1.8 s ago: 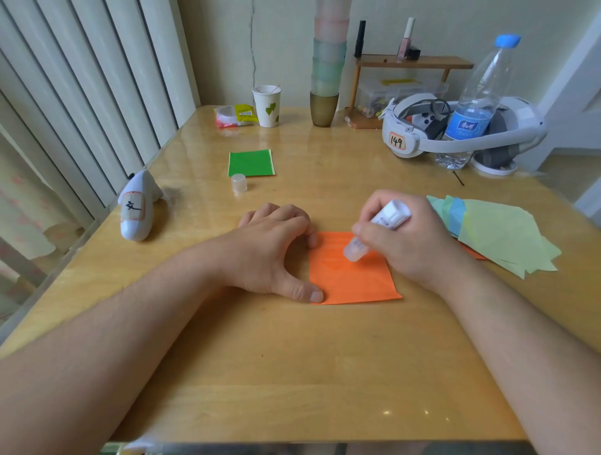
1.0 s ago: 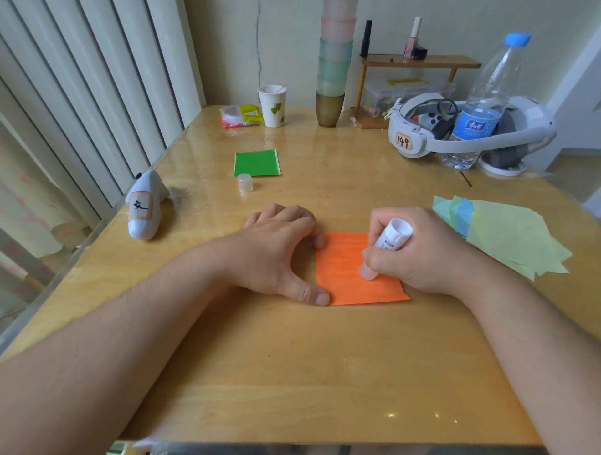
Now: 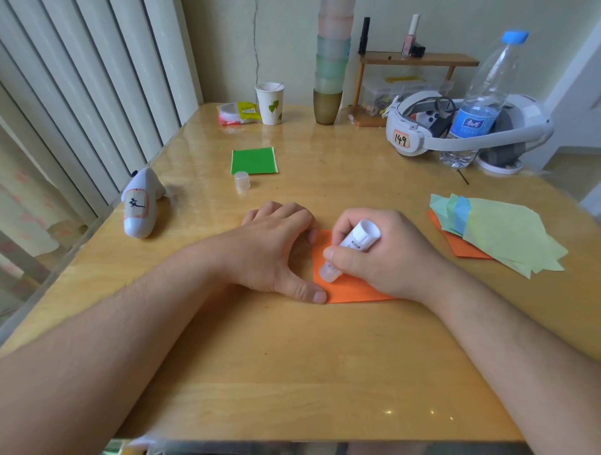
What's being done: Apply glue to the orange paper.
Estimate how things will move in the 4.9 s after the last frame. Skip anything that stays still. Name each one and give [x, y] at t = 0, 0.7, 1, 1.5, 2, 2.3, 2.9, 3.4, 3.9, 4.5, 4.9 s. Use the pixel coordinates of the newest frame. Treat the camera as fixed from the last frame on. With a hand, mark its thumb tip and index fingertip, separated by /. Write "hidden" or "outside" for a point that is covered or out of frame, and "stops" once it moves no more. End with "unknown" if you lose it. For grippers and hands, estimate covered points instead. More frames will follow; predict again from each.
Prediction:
white glue stick: [350, 250] [397, 247] [404, 244] [385, 237] [377, 239] [372, 247] [357, 261] [409, 255] [392, 239] [350, 258] [395, 266]
left hand: [324, 302]/[310, 246] [324, 303]/[308, 249] [324, 303]/[309, 249] [324, 303]/[310, 247] [324, 302]/[311, 246] [324, 303]/[311, 246] [322, 306]/[311, 247] [322, 305]/[311, 247] [321, 306]/[310, 246] [313, 255]/[310, 234] [324, 279]/[313, 238]
right hand: [325, 252]/[341, 252] [377, 255]/[392, 252] [382, 251]/[398, 249] [369, 242]/[366, 237] [363, 241]/[357, 246] [354, 248]/[344, 240] [342, 276]/[334, 262] [399, 277]/[386, 264] [365, 241]/[370, 245] [326, 259]/[338, 258] [369, 265]/[383, 268]

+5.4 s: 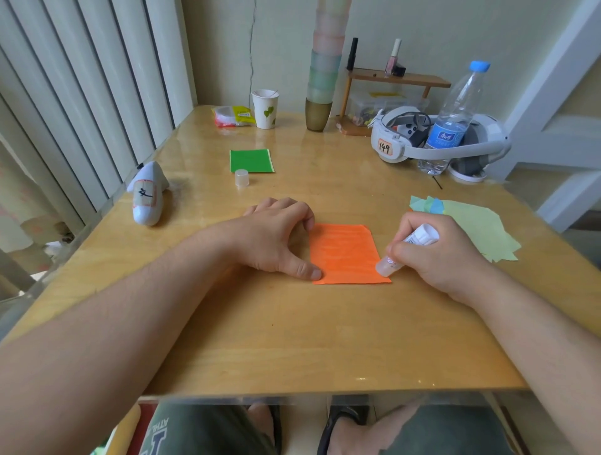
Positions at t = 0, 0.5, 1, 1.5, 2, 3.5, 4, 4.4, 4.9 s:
white glue stick: [407, 250] [358, 246] [362, 252] [407, 252] [358, 249] [404, 249] [383, 217] [378, 197] [344, 202]
left hand: [320, 278]/[310, 234] [317, 280]/[310, 234] [318, 281]/[311, 234] [317, 282]/[311, 235] [301, 258]/[310, 229] [318, 273]/[309, 232] [317, 272]/[308, 232] [318, 273]/[310, 232] [299, 236]/[295, 211]
right hand: [391, 248]/[401, 252] [336, 242]/[350, 246] [340, 252]/[355, 254] [383, 253]/[401, 258] [334, 248]/[349, 251] [385, 253]/[392, 254] [370, 226]/[374, 225] [367, 205]/[371, 203] [328, 205]/[340, 207]

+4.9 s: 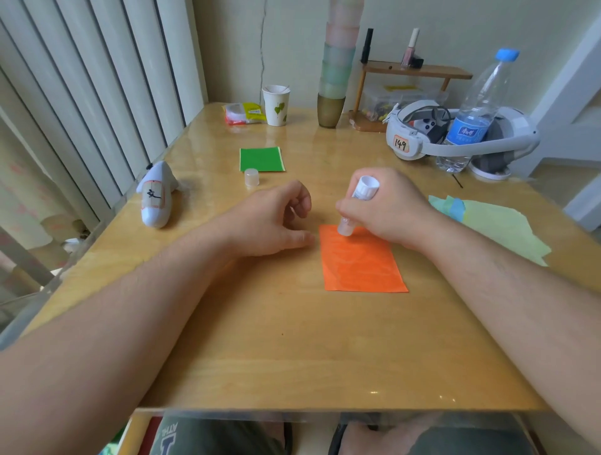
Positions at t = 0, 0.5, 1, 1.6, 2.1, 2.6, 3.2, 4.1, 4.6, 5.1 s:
white glue stick: [358, 204] [336, 206] [346, 242] [368, 234] [342, 238] [333, 207] [334, 196] [338, 254] [341, 260] [319, 162]
left hand: [310, 239]/[306, 213] [327, 267]/[303, 220] [307, 249]/[300, 218] [309, 246]/[300, 218] [306, 223]/[300, 210] [291, 224]/[296, 204] [281, 218]/[295, 198] [282, 217]/[295, 199] [283, 218]/[296, 202] [310, 181]/[326, 178]
right hand: [341, 206]/[354, 209] [324, 210]/[335, 211] [330, 249]/[344, 249] [343, 237]/[360, 239] [325, 243]/[331, 241] [318, 210]/[327, 210] [320, 198]/[330, 198] [323, 262]/[332, 261] [315, 260]/[335, 261] [325, 157]/[333, 163]

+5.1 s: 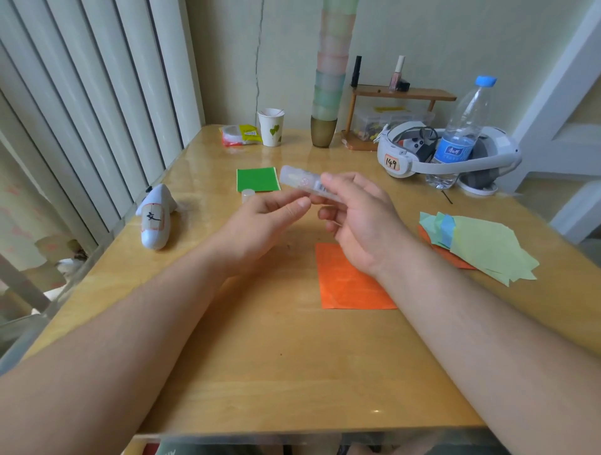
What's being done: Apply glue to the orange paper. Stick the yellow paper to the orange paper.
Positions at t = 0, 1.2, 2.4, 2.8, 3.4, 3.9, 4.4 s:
white glue stick: [314, 185] [229, 191] [233, 192] stops
pale yellow paper square: [490, 247] [490, 247] [487, 237] [475, 217] [415, 252] [395, 251] [374, 205]
left hand: [305, 202]/[321, 199] [244, 200]/[226, 195] [398, 244]/[414, 221] [456, 189]/[432, 189] [378, 215]/[378, 203] [397, 224]/[401, 222] [367, 182]/[361, 183]
right hand: [319, 179]/[327, 185] [341, 217]/[335, 207] [495, 243]/[490, 229] [469, 211]/[462, 190] [444, 207]/[423, 183] [420, 220]/[406, 205] [381, 230]/[389, 223]

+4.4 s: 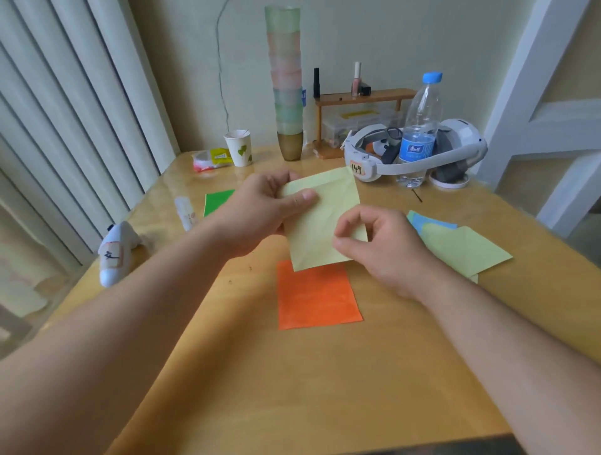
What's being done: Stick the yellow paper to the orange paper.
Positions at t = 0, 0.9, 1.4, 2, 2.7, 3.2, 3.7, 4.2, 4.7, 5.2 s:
pale yellow paper square: [322, 219] [318, 264] [312, 269] [315, 278] stops
left hand: [313, 196]/[308, 198] [297, 297]/[292, 278] [295, 311]/[298, 280] [296, 315]/[301, 271] [295, 320]/[299, 267] [294, 322]/[300, 269] [295, 323]/[301, 271] [309, 325]/[311, 279] [309, 324]/[319, 225] [297, 304]/[298, 249]
right hand: [334, 242]/[338, 235] [336, 298]/[323, 260] [332, 302]/[321, 261] [336, 312]/[318, 266] [336, 316]/[317, 269] [336, 318]/[315, 270] [336, 319]/[315, 273] [335, 320]/[305, 265] [326, 316]/[320, 240] [332, 323]/[321, 272]

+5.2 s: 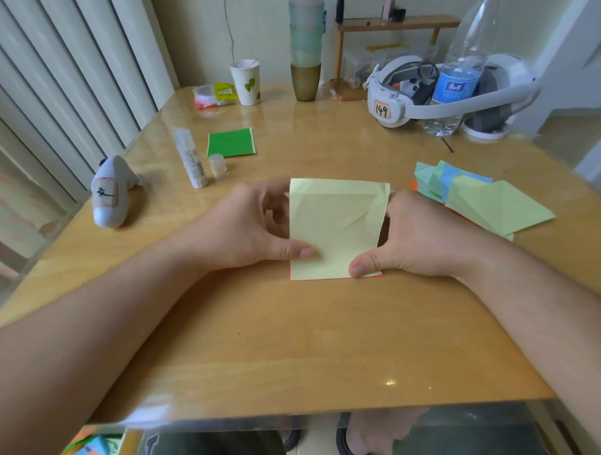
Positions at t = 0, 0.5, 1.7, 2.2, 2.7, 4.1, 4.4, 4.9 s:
pale yellow paper square: [337, 229] [336, 228] [335, 231] [334, 234] [334, 236] [336, 241] stops
left hand: [312, 254]/[315, 194] [304, 277]/[317, 243] [316, 264]/[318, 236] [323, 262]/[312, 219] [317, 258]/[310, 230] [322, 250]/[318, 223] [315, 247]/[310, 226] [325, 244]/[328, 220]
right hand: [349, 276]/[340, 221] [366, 282]/[351, 238] [354, 267]/[344, 235] [339, 265]/[346, 222] [340, 259]/[347, 226] [338, 244]/[354, 230] [345, 242]/[362, 229] [329, 240]/[346, 229]

